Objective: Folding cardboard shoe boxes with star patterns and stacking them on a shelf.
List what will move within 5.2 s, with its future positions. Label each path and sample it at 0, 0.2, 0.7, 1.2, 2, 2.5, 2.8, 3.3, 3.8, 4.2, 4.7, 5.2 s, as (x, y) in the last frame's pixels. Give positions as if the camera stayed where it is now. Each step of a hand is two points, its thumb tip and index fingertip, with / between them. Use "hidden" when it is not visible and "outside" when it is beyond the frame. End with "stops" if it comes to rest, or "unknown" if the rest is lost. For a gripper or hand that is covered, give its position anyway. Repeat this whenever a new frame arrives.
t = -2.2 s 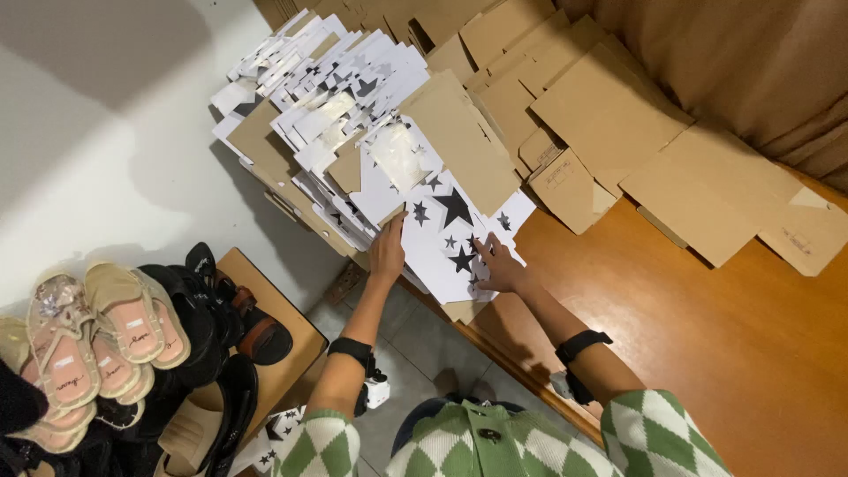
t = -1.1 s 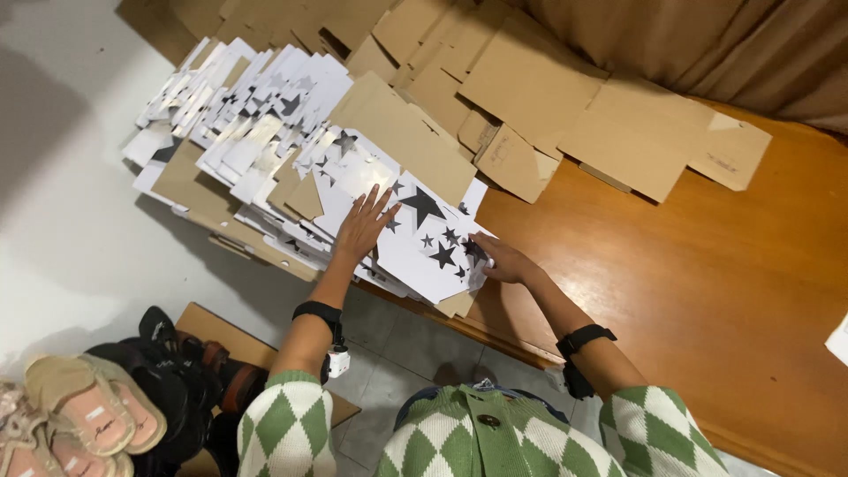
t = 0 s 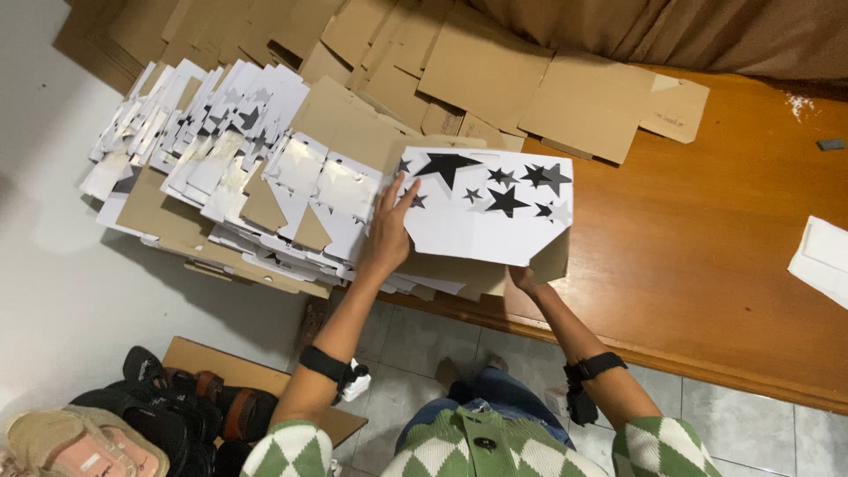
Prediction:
star-patterned cardboard shoe box: (477, 205) (496, 204) (558, 255) (564, 277) (589, 262) (599, 257) (583, 256) (604, 246) (611, 240) (610, 238) (607, 252) (611, 249)
left hand: (393, 224)/(418, 181) (418, 224)/(433, 179) (479, 233)/(488, 207) (488, 213)/(496, 204) (538, 256)/(519, 210) (534, 232)/(509, 204) (514, 230)/(502, 205) (516, 228)/(516, 225) (542, 243)/(531, 211) (522, 252)/(532, 217) (560, 244)/(551, 215) (565, 239)/(547, 203)
right hand: (505, 252)/(503, 240) (532, 249)/(533, 238) (632, 283)/(636, 253) (640, 313)/(632, 287) (651, 292)/(641, 281) (690, 253)/(721, 211) (645, 294)/(645, 263) (625, 273)/(618, 226) (610, 267)/(608, 229) (644, 246)/(635, 220) (634, 269)/(635, 259) (643, 277)/(647, 266)

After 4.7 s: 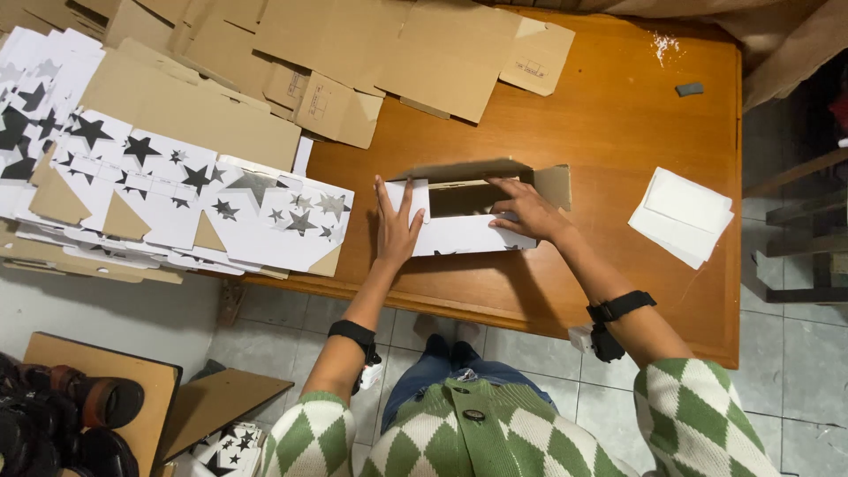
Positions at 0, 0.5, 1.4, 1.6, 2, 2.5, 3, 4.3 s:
left hand: (422, 210)/(410, 181) (430, 205)/(404, 169) (458, 229)/(454, 195) (464, 233)/(453, 193) (463, 238)/(447, 218) (466, 235)/(449, 216) (462, 238)/(446, 217) (425, 207)/(407, 175)
right hand: (491, 226)/(494, 216) (497, 232)/(503, 221) (510, 210)/(506, 200) (551, 175)/(546, 159) (508, 197)/(497, 176) (500, 206)/(484, 195) (492, 207)/(481, 195) (488, 203)/(500, 159)

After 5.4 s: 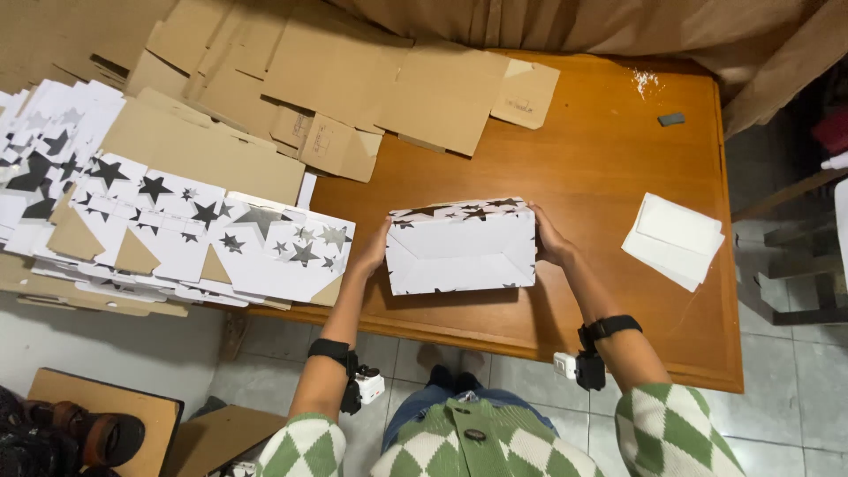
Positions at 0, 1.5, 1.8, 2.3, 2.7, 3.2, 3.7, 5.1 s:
star-patterned cardboard shoe box: (461, 248) (463, 239) (465, 245) (470, 248) (468, 266) stops
left hand: (388, 220)/(388, 222) (408, 279)/(407, 266) (412, 275)/(406, 268) (414, 284)/(402, 263) (413, 298)/(396, 274) (418, 295)/(400, 271) (417, 290)/(402, 296) (447, 295)/(438, 273)
right hand: (533, 203)/(513, 225) (526, 273)/(527, 262) (525, 275)/(528, 264) (529, 282)/(532, 268) (521, 233)/(540, 196) (490, 193)/(484, 167) (501, 284)/(493, 267) (488, 309)/(485, 302)

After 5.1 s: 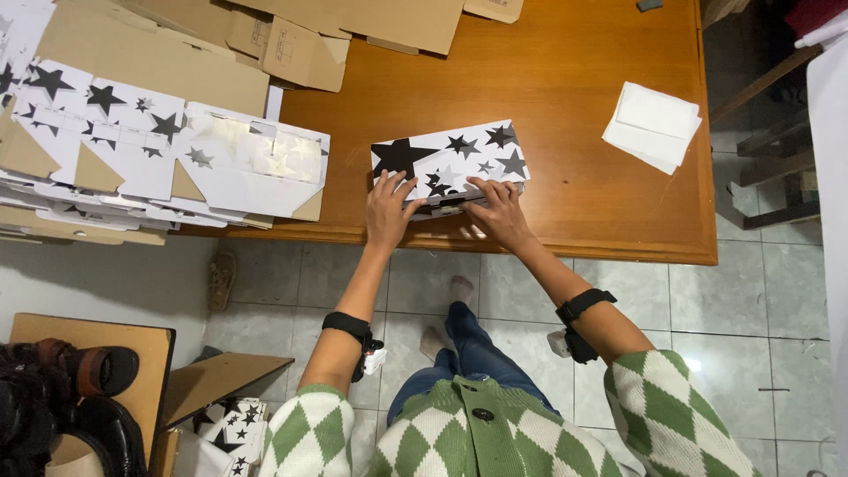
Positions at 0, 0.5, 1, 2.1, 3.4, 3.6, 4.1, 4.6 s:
star-patterned cardboard shoe box: (448, 166) (449, 161) (450, 159) (446, 152) (447, 156) (446, 156) (444, 159) (418, 165)
left hand: (426, 202)/(415, 180) (428, 202)/(417, 180) (427, 201)/(416, 180) (421, 206)/(417, 173) (433, 209)/(440, 164) (430, 209)/(437, 165) (430, 207)/(438, 164) (370, 198)/(387, 171)
right hand: (468, 213)/(464, 206) (466, 217)/(463, 206) (478, 197)/(475, 178) (478, 198)/(468, 180) (461, 199)/(461, 197) (462, 200)/(463, 196) (456, 195)/(466, 188) (478, 205)/(462, 182)

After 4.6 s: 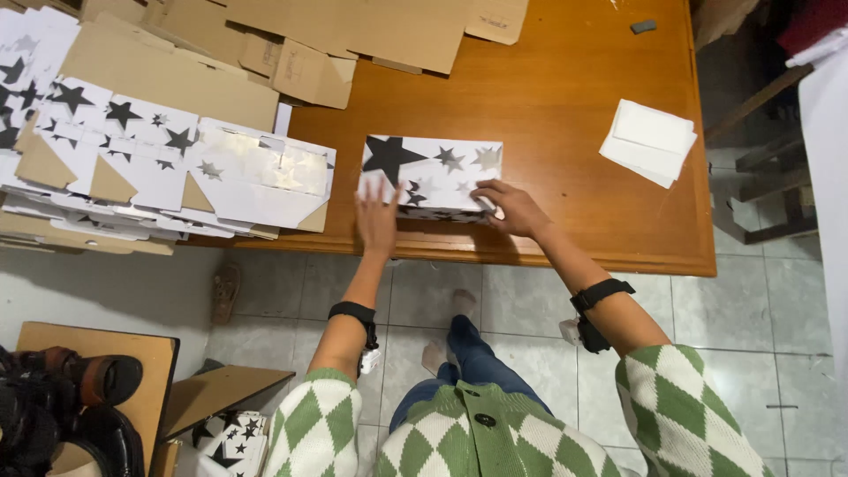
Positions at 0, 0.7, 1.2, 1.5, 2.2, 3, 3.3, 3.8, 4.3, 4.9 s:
star-patterned cardboard shoe box: (432, 176) (411, 173) (392, 181) (389, 219) outside outside hidden hidden hidden hidden
left hand: (385, 207)/(403, 182) (405, 230)/(383, 202) (411, 246)/(373, 217) (414, 281)/(379, 257) outside outside unknown
right hand: (488, 217)/(474, 194) (495, 200)/(476, 168) (450, 221)/(433, 190) (443, 259)/(432, 215) outside outside unknown

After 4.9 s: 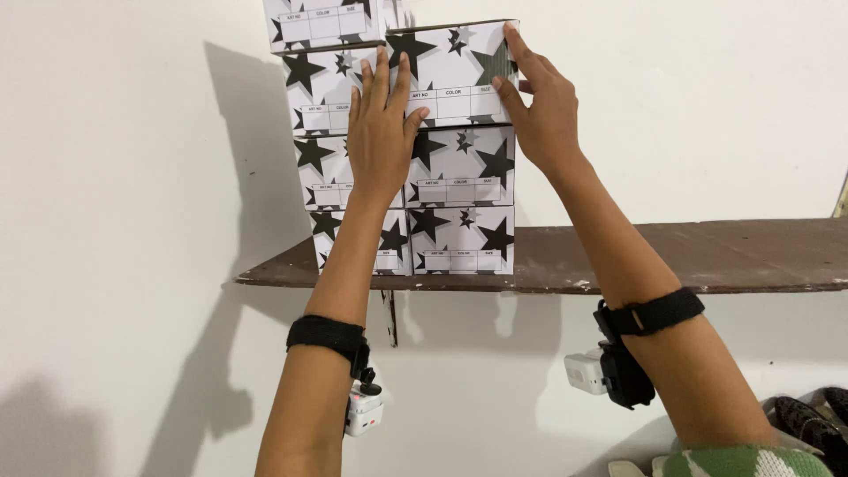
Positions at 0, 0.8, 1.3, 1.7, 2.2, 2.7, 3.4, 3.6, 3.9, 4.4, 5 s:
left hand: (429, 108)/(404, 57) (433, 152)/(416, 108) unknown
right hand: (495, 80)/(505, 26) (505, 132)/(520, 78) (750, 362)/(741, 317) outside unknown

